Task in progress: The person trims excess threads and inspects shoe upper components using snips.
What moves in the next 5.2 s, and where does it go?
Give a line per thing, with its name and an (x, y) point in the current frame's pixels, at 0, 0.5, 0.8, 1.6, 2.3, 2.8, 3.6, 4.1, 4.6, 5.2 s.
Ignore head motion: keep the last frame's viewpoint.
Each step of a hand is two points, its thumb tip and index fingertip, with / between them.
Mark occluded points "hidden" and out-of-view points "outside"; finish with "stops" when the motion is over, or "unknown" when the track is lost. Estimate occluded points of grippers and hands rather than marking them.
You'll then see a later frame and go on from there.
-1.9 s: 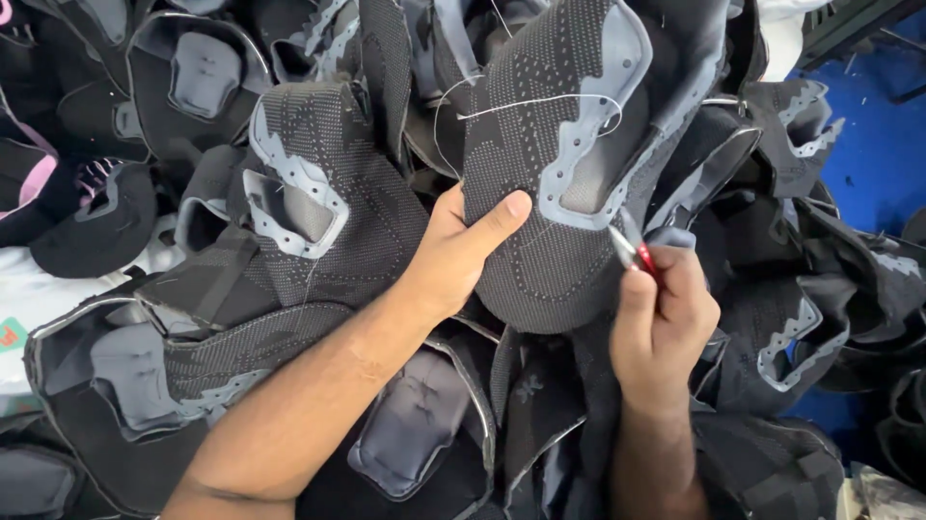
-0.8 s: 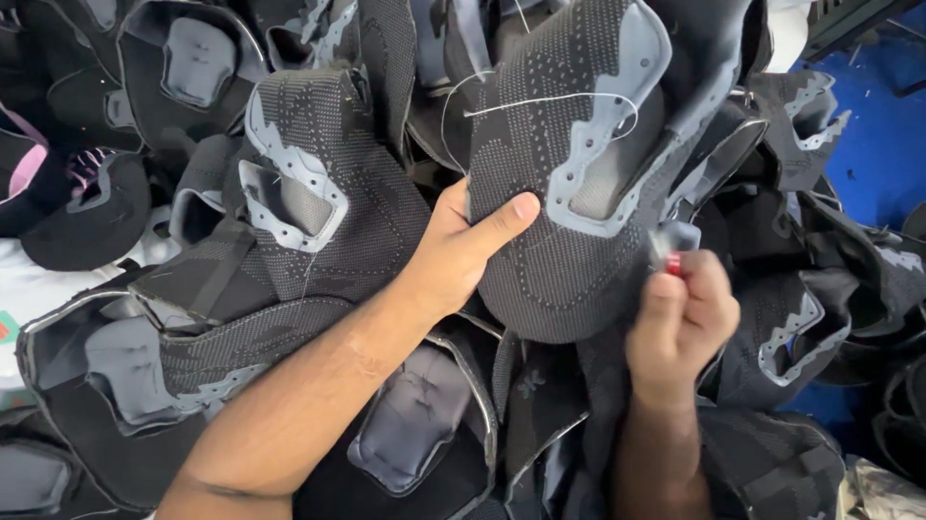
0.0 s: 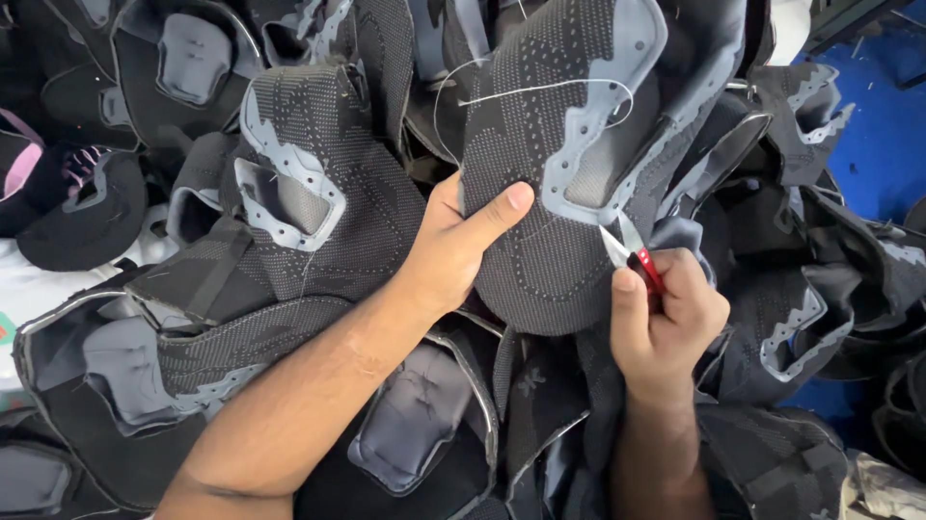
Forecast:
red-handled thread snips: (638, 257) (671, 264) (633, 255) (625, 254) (614, 258) (626, 272) (702, 351) (798, 320) (773, 299) (746, 276)
black and grey knit shoe upper with loose white thread: (582, 159) (582, 162) (583, 176) (554, 201) (557, 202) (592, 203) (648, 190) (619, 174) (675, 173) (614, 220)
left hand: (523, 194)/(540, 168) (522, 194)/(540, 172) (528, 203)/(545, 180) (512, 205)/(524, 189) (522, 211)/(530, 201) (562, 279)/(563, 223) (558, 310)/(581, 281) (554, 267)/(573, 232) (563, 336)/(609, 304) (475, 222)/(560, 178)
right hand: (626, 262)/(640, 279) (666, 279)/(659, 293) (619, 263)/(638, 283) (621, 273)/(639, 293) (584, 265)/(623, 282) (616, 276)/(632, 293) (651, 328)/(716, 238) (762, 291)/(735, 280) (640, 306)/(654, 257) (699, 271)/(684, 210)

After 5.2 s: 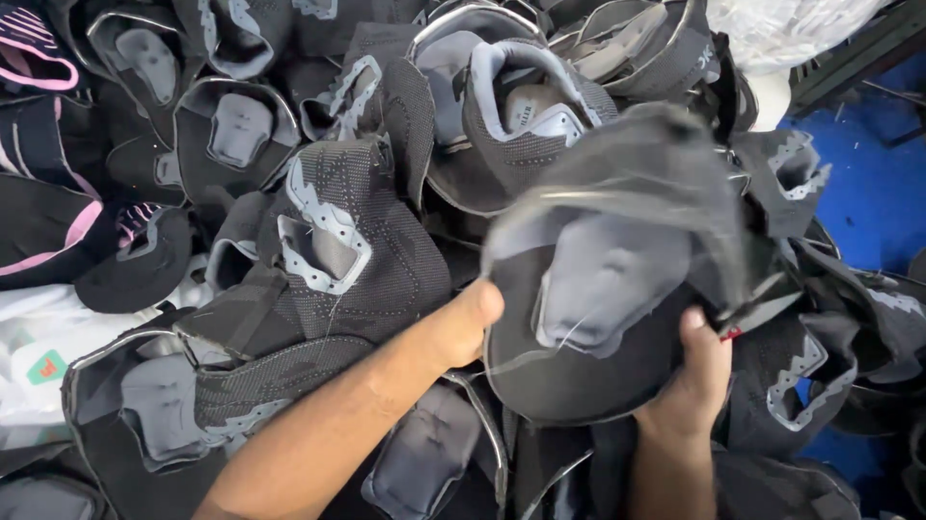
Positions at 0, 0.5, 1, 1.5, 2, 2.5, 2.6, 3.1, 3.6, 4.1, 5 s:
red-handled thread snips: (745, 318) (769, 331) (680, 345) (695, 350) (658, 366) (657, 370) (682, 355) (690, 328) (614, 310) (606, 313) (626, 330)
black and grey knit shoe upper with loose white thread: (615, 267) (606, 248) (593, 254) (602, 258) (569, 287) (560, 293) (570, 294) (567, 280) (556, 291) (553, 292) (548, 297)
left hand: (486, 271)/(564, 231) (531, 299)/(556, 245) (500, 261)/(579, 277) (507, 265)/(430, 194) (580, 323)/(586, 240) (577, 334)/(602, 284) (575, 331)/(605, 286) (556, 298)/(566, 286) (549, 281)/(550, 274) (553, 298)/(555, 294) (560, 309)/(554, 278)
right hand: (699, 313)/(682, 257) (709, 311)/(732, 281) (639, 306)/(660, 288) (657, 315)/(664, 303) (626, 326)/(629, 352) (629, 329)/(621, 332) (631, 321)/(640, 303) (653, 309)/(648, 323) (611, 326)/(636, 313) (580, 317)/(612, 319) (608, 331)/(611, 310)

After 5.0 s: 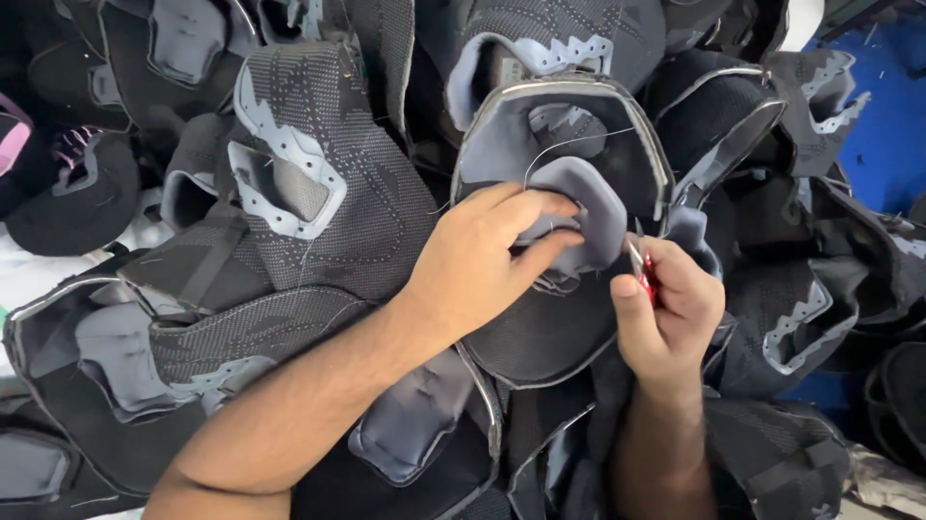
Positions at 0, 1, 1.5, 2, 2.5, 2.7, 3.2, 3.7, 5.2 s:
red-handled thread snips: (642, 272) (616, 251) (617, 252) (616, 248) (608, 252) (610, 254) (669, 265) (654, 265) (658, 278)
left hand: (574, 245)/(570, 209) (554, 221)/(553, 213) (559, 224)/(557, 216) (540, 202)/(539, 194) (557, 226)/(557, 218) (555, 228)/(556, 222) (514, 189)/(515, 184) (577, 281)/(556, 152) (487, 201)/(493, 189)
right hand: (624, 272)/(625, 248) (586, 248)/(625, 249) (589, 249)/(629, 252) (588, 247)/(624, 245) (577, 256)/(621, 271) (590, 253)/(626, 281) (628, 244)/(635, 256) (622, 247)/(631, 266) (628, 255)/(629, 249)

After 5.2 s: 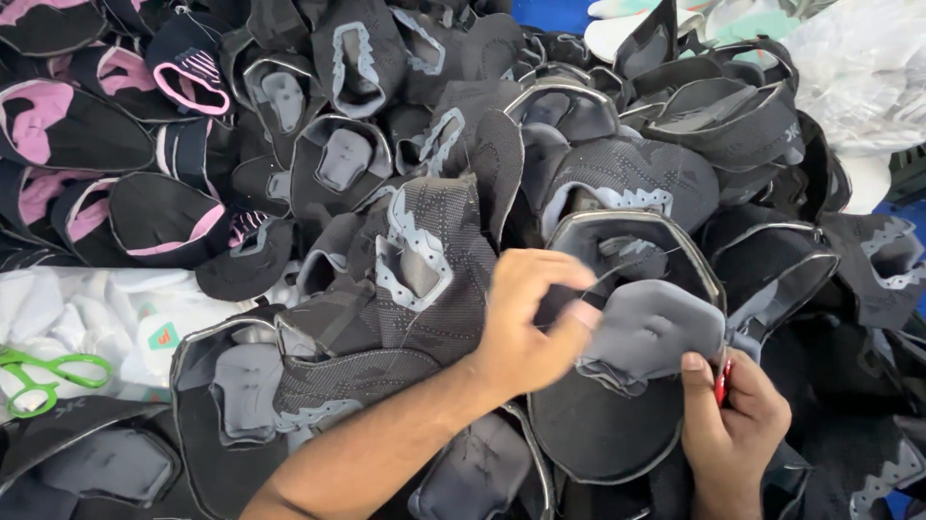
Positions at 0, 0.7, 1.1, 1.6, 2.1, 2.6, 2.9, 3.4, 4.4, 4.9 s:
red-handled thread snips: (722, 380) (735, 379) (736, 377) (733, 373) (728, 381) (841, 481) (767, 392) (803, 436) (632, 418) (676, 342)
black and grey knit shoe upper with loose white thread: (629, 342) (630, 341) (632, 345) (627, 343) (628, 346) (767, 337) (671, 312) (669, 313) (608, 247) (613, 245)
left hand: (564, 295)/(569, 287) (558, 272)/(561, 273) (634, 372)/(621, 319) (625, 330)/(619, 311) (635, 375)/(629, 269) (558, 287)/(563, 282) (596, 313)/(602, 252) (607, 326)/(653, 302) (589, 283)/(591, 251) (584, 291)/(585, 259)
right hand: (690, 356)/(693, 352) (701, 354)/(703, 347) (701, 360)/(703, 355) (699, 358)/(701, 350) (696, 358)/(699, 365) (798, 420)/(825, 413) (727, 365)/(725, 366) (750, 382)/(748, 381) (637, 387)/(622, 366) (660, 347)/(684, 345)

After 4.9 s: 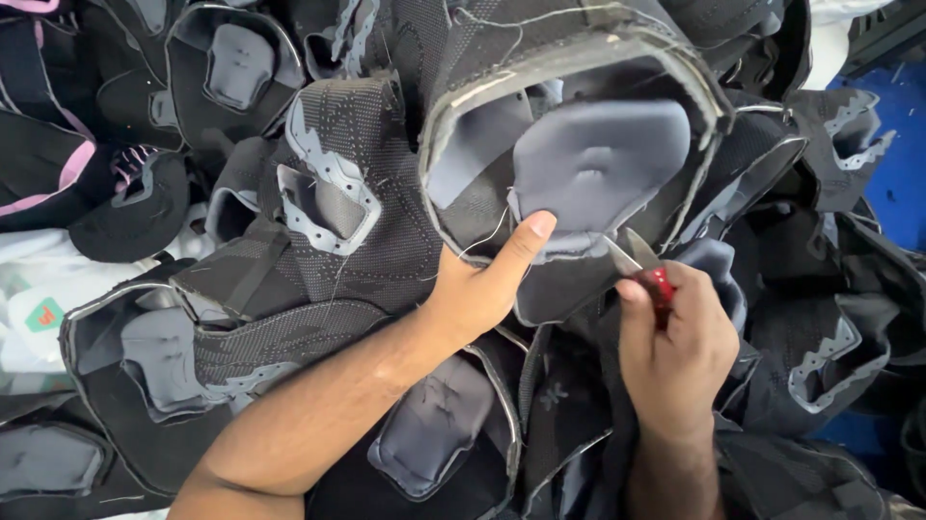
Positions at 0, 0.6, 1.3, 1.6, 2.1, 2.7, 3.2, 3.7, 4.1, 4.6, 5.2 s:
red-handled thread snips: (645, 270) (627, 284) (603, 359) (640, 296) (605, 279) (618, 282) (740, 287) (748, 307) (798, 319) (755, 312) (749, 310)
black and grey knit shoe upper with loose white thread: (579, 159) (602, 179) (631, 163) (576, 140) (627, 141) (618, 155) (584, 149) (622, 155) (728, 139) (643, 157) (615, 159)
left hand: (544, 221)/(545, 179) (555, 238)/(561, 194) (560, 254)/(588, 222) (533, 224)/(550, 186) (554, 237)/(573, 210) (565, 265)/(581, 242) (553, 251)/(563, 219) (537, 240)/(544, 217) (436, 166)/(459, 215) (514, 263)/(512, 291) (493, 199)/(535, 208)
right hand: (628, 277)/(654, 273) (618, 294)/(637, 296) (597, 328)/(589, 324) (634, 310)/(637, 294) (582, 294)/(615, 287) (593, 293)/(623, 288) (736, 309)/(688, 291) (686, 277)/(696, 294) (738, 275)/(757, 281) (707, 273)/(699, 270) (696, 273)/(691, 269)

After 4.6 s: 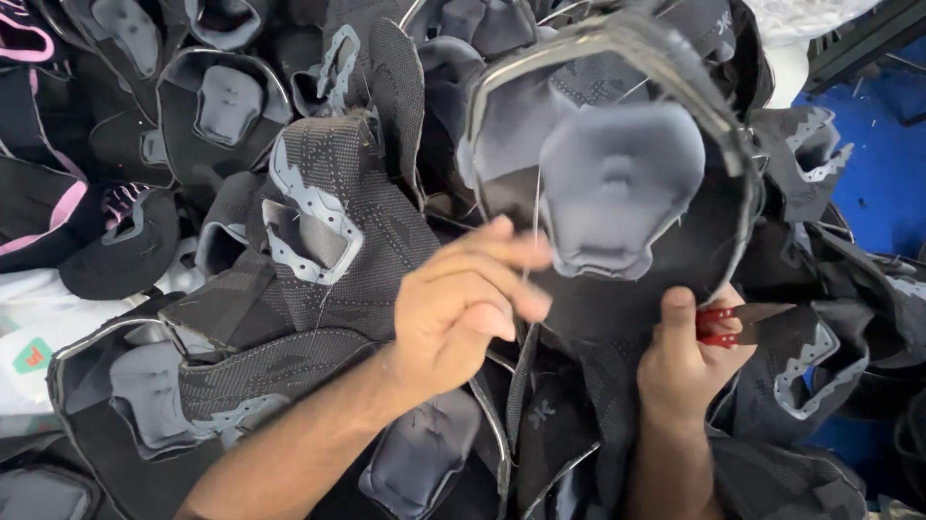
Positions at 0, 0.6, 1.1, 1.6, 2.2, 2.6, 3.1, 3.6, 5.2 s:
red-handled thread snips: (732, 325) (726, 323) (719, 311) (676, 303) (595, 215) (705, 209) (741, 257) outside outside
black and grey knit shoe upper with loose white thread: (615, 181) (586, 184) (541, 205) (530, 204) (518, 185) (535, 191) (561, 186) outside outside
left hand: (488, 289)/(491, 315) (472, 227)/(513, 234) (580, 310)/(512, 326) (579, 316)/(521, 320) (566, 320)/(527, 324) (574, 328)/(532, 328) (583, 344)/(533, 326) (596, 130)/(595, 33) unknown
right hand: (683, 288)/(677, 286) (672, 289)/(669, 285) (670, 279)/(678, 256) (686, 317)/(677, 294) (571, 203)/(601, 220) (642, 192)/(669, 233) (674, 219)/(704, 263) outside outside

